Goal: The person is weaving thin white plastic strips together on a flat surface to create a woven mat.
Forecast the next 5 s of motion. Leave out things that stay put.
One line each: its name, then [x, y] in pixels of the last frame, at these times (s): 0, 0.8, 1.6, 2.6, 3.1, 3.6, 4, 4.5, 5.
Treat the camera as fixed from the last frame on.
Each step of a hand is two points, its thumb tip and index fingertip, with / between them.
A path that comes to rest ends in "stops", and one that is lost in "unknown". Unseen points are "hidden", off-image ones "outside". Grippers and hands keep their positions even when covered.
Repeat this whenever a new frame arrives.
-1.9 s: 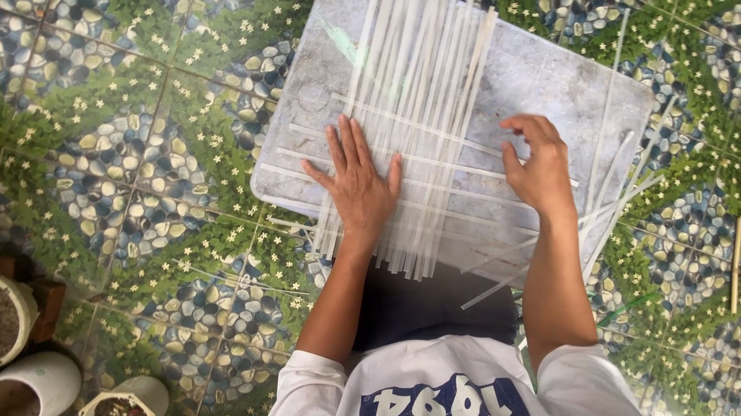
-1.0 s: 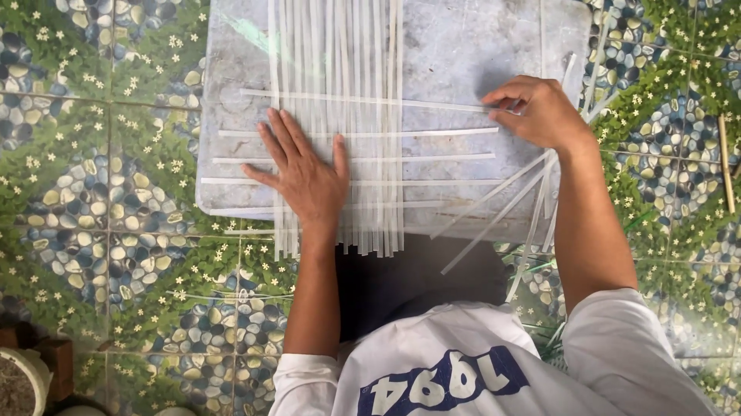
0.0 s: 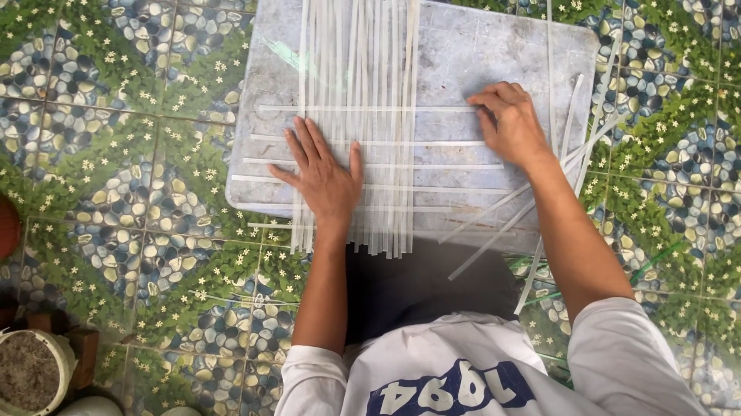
left hand: [355, 144]/[309, 119] [352, 142]/[305, 120] [351, 141]/[303, 119] [384, 212]/[344, 179] [378, 205]/[346, 175] [378, 204]/[346, 174] [377, 204]/[345, 173] stops
right hand: [480, 110]/[469, 103] [374, 120]/[354, 98] [371, 127]/[352, 106] [374, 140]/[356, 106] [365, 131]/[354, 110] [366, 133]/[347, 118] [368, 142]/[343, 139] [361, 161]/[341, 148] [361, 172]/[340, 150]

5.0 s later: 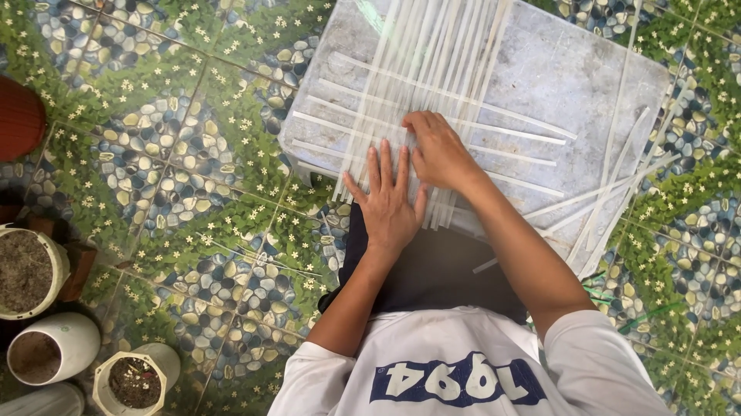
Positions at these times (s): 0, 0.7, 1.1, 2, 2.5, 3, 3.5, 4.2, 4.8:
right hand: [421, 151]/[407, 125] [421, 133]/[409, 100] [438, 111]/[416, 79] [477, 99]/[443, 73] [485, 115]/[444, 89] [495, 105]/[451, 80] [498, 99]/[459, 78] [492, 93]/[461, 81] [482, 99]/[453, 87]

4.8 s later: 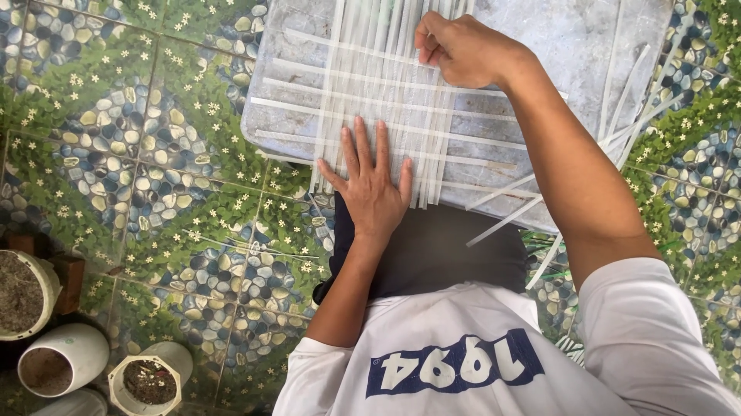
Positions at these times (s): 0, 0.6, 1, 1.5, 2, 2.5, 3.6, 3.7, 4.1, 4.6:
right hand: [459, 57]/[425, 46] [403, 57]/[369, 33] [392, 59]/[363, 38] [360, 59]/[323, 28] [378, 52]/[334, 29] [483, 67]/[474, 51] [472, 181]/[463, 158] [441, 337]/[420, 328] unknown

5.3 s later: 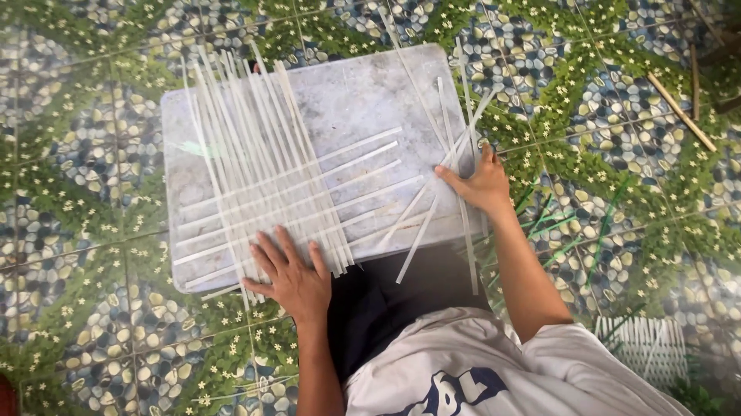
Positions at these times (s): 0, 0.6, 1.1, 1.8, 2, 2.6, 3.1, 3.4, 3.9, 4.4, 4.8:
white plastic strip: [472, 133] [465, 131] [439, 143] [436, 106] [442, 79] [380, 126] [393, 117] [385, 120] [395, 118] [404, 111] [395, 117]
left hand: [312, 244]/[280, 228] [314, 247]/[281, 230] [314, 248]/[281, 230] [296, 198]/[273, 168] [309, 169]/[299, 145] [315, 162]/[296, 136] [313, 158]/[290, 134] [312, 158]/[288, 134] [312, 158]/[287, 135] stops
right hand: [439, 172]/[486, 149] [456, 164]/[470, 138] [439, 151]/[443, 141] [454, 120]/[437, 88] [459, 86]/[457, 71] [347, 117]/[342, 113] [352, 106]/[347, 102] [343, 108]/[341, 103] [345, 111]/[346, 106] [363, 104]/[363, 102] [364, 113]/[365, 112]

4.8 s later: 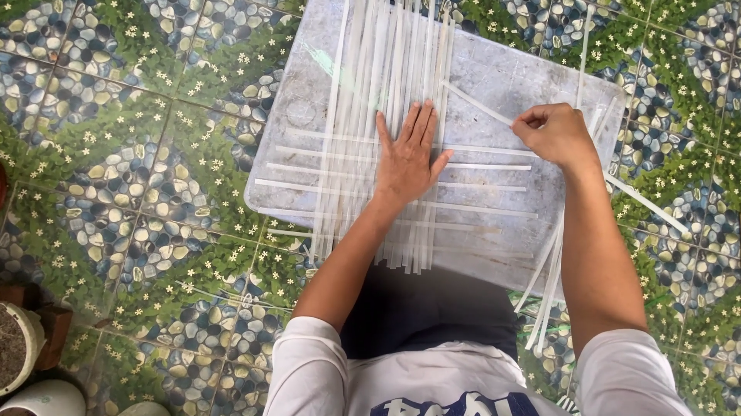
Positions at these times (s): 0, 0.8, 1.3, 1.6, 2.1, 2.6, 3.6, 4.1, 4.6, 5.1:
white plastic strip: [565, 150] [544, 152] [552, 147] [535, 140] [543, 143] [534, 140] [555, 148] [546, 142] [540, 138] [547, 139]
right hand: [521, 127]/[518, 126] [516, 137]/[508, 129] [520, 129]/[510, 123] [501, 124]/[497, 118] [513, 129]/[504, 123] [479, 113]/[475, 103] [478, 109]/[474, 102] [480, 112]/[478, 106] [479, 112]/[476, 108] [471, 111]/[468, 101]

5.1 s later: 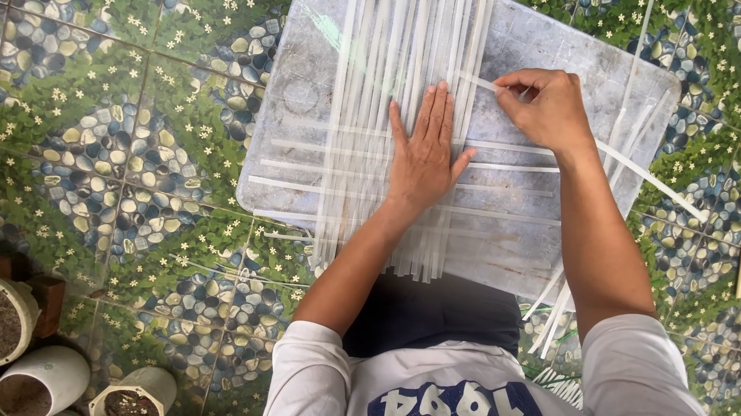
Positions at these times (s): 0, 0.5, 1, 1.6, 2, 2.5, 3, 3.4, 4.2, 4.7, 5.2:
white plastic strip: [585, 136] [569, 132] [574, 128] [563, 129] [567, 129] [557, 134] [556, 134] [564, 130] [560, 132] [557, 128] [551, 129]
left hand: [476, 148]/[448, 95] [476, 148]/[448, 95] [473, 145]/[459, 95] [450, 129]/[434, 99] [448, 130]/[433, 101] [435, 136]/[434, 102] [436, 136]/[446, 105] stops
right hand: [502, 96]/[499, 84] [501, 99]/[495, 90] [503, 97]/[499, 86] [500, 100]/[493, 90] stops

